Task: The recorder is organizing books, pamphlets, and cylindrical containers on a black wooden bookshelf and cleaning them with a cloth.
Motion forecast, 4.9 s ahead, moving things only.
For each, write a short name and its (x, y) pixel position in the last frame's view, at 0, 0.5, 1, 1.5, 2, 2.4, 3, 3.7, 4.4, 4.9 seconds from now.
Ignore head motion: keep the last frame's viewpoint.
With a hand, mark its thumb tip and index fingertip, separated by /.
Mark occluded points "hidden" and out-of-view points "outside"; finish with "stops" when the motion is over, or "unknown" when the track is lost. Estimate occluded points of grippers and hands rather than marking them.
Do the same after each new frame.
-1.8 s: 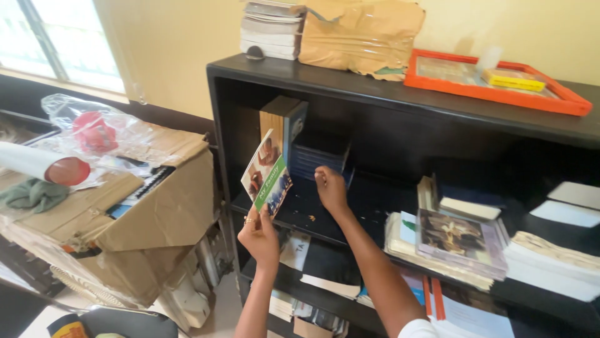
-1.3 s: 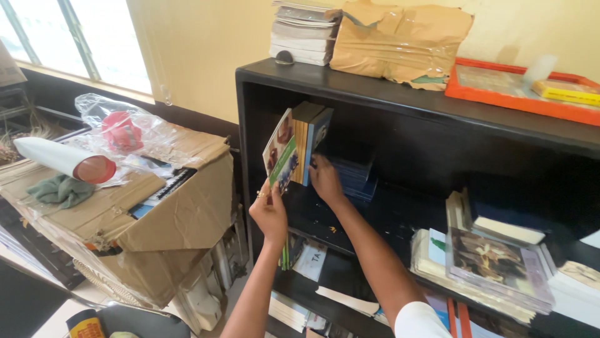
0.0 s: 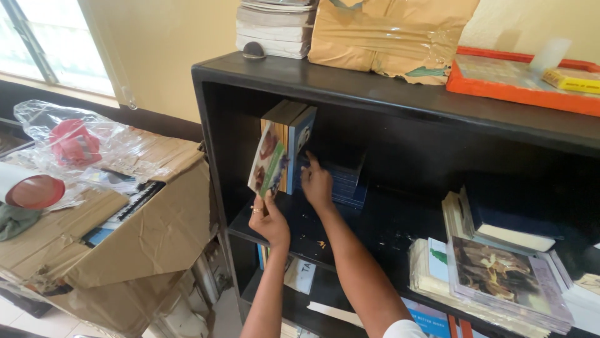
green "My Family" booklet: (268, 161) (260, 186) (288, 231) (394, 270) (484, 285) (524, 258) (523, 217) (509, 198) (515, 206) (515, 206)
stack of lilac picture booklets: (506, 281) (506, 281) (506, 281) (506, 281) (506, 281) (506, 281) (506, 281) (506, 281) (506, 281) (488, 266)
left hand: (268, 194)/(264, 188) (264, 216)/(263, 208) (282, 259)/(284, 251) (368, 288)/(368, 275) (445, 295)/(438, 281) (468, 285)/(466, 256) (469, 222)/(472, 214) (483, 219)/(475, 203) (452, 227)/(445, 211) (441, 247)/(441, 241)
right hand: (304, 167)/(308, 150) (302, 180)/(311, 158) (302, 208)/(310, 187) (456, 298)/(419, 286) outside/(503, 305) (545, 301)/(539, 280) (533, 258)/(545, 240) (518, 243)/(524, 219) (578, 280)/(585, 267) (566, 318)/(546, 306)

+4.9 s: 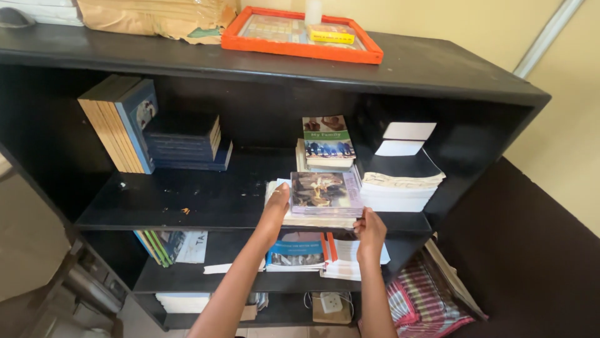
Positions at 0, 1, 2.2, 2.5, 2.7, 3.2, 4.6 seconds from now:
stack of lilac picture booklets: (325, 192) (321, 220) (328, 226) (335, 236) (332, 240) (329, 257) (280, 256)
stack of "My Family Tree" pamphlets: (305, 217) (305, 217) (305, 217) (302, 205) (306, 204) stops
left hand: (283, 188)/(289, 184) (271, 213)/(284, 206) (291, 239)/(288, 197) (299, 230)/(297, 209) (287, 218)/(296, 202) (297, 229)/(306, 225) (257, 249)/(270, 240)
right hand: (371, 211)/(362, 208) (340, 224)/(353, 219) (355, 234)/(363, 224) (365, 240)/(373, 228) (363, 242)/(373, 227) (362, 245)/(368, 225) (338, 151)/(331, 156)

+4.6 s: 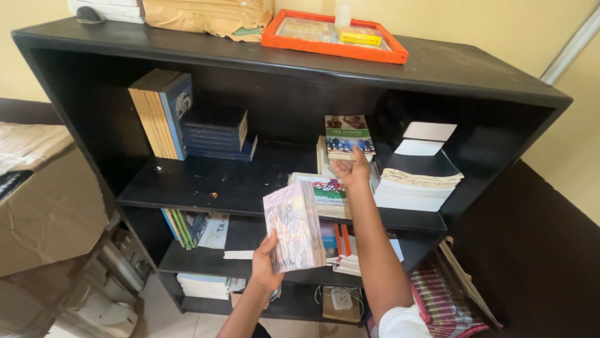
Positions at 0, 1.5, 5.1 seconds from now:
green "My Family" booklet: (348, 134) (391, 206) hidden
thick dark blue book: (349, 154) (363, 217) hidden
stack of lilac picture booklets: (294, 227) (291, 223) (344, 130)
left hand: (273, 231)/(285, 224) (268, 226)/(280, 220) (326, 134)/(325, 141)
right hand: (356, 147)/(348, 152) (408, 240)/(414, 223) unknown

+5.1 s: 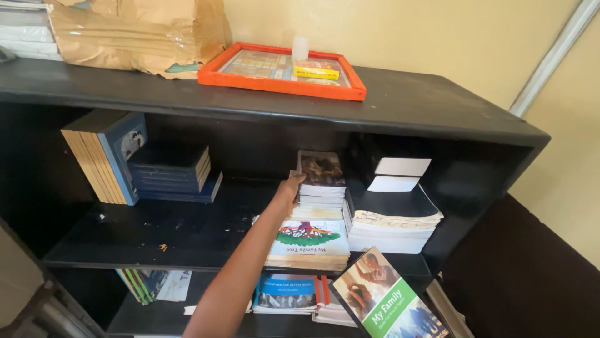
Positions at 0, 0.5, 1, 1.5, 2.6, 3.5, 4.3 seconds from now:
green "My Family" booklet: hidden hidden (361, 298) (322, 280) (294, 295) (273, 290) (276, 294)
thick dark blue book: hidden hidden (331, 315) (292, 286) (263, 308) hidden hidden
stack of lilac picture booklets: (321, 172) (322, 174) (329, 182) stops
left hand: (303, 175)/(302, 181) (306, 178)/(306, 184) (273, 234)/(282, 228) (314, 318)/(304, 288) (300, 337)/(281, 309) (263, 318)/(255, 294) (264, 322)/(257, 297)

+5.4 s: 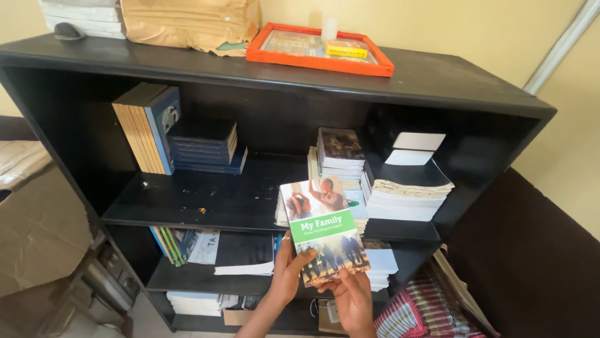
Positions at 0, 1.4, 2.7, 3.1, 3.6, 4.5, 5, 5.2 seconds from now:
green "My Family" booklet: (323, 229) (272, 234) (226, 107) (225, 112) (224, 113) (238, 110) (286, 165) (311, 170)
thick dark blue book: hidden (243, 252) (223, 124) (224, 126) (224, 128) (234, 127) (278, 188) (299, 193)
left hand: (311, 251)/(306, 229) (273, 266)/(256, 247) (200, 178)/(200, 189) (198, 178)/(196, 191) (196, 180)/(196, 191) (199, 182)/(198, 193) (203, 188)/(198, 195) (216, 188)/(215, 192)
right hand: (346, 269)/(334, 259) (299, 272)/(296, 249) (250, 114)/(250, 117) (251, 112)/(248, 118) (249, 116)/(249, 117) (264, 120)/(264, 120) (319, 183)/(315, 184) (341, 196)/(339, 195)

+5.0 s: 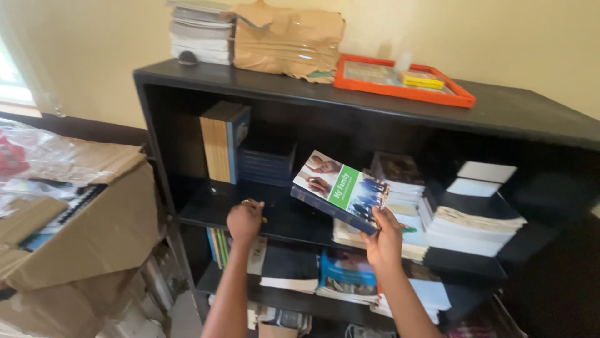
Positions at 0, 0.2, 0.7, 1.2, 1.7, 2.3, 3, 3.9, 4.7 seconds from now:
green "My Family" booklet: (341, 187) (367, 194) (429, 181) (502, 161) (496, 154) (503, 146) (497, 144) (479, 146) (479, 146)
thick dark blue book: (332, 208) (353, 215) (403, 192) (466, 166) (471, 163) (481, 154) (486, 153) (478, 160) (478, 160)
stack of "My Family Tree" pamphlets: (398, 233) (398, 233) (398, 233) (398, 233) (398, 233) (398, 233) (398, 233) (365, 230) (367, 233)
left hand: (260, 201)/(255, 208) (274, 202)/(272, 206) (362, 235)/(361, 234) (363, 233)/(362, 236) (382, 238)/(382, 237) (372, 239)/(374, 227) (366, 239)/(366, 229) (325, 234)/(325, 227) (322, 242)/(321, 231)
right hand: (377, 207)/(372, 208) (399, 222)/(396, 221) (442, 211)/(453, 212) (502, 179)/(517, 183) (495, 160)/(508, 172) (489, 155)/(534, 155) (475, 154)/(521, 155) (405, 251)/(401, 253) (411, 258)/(407, 256)

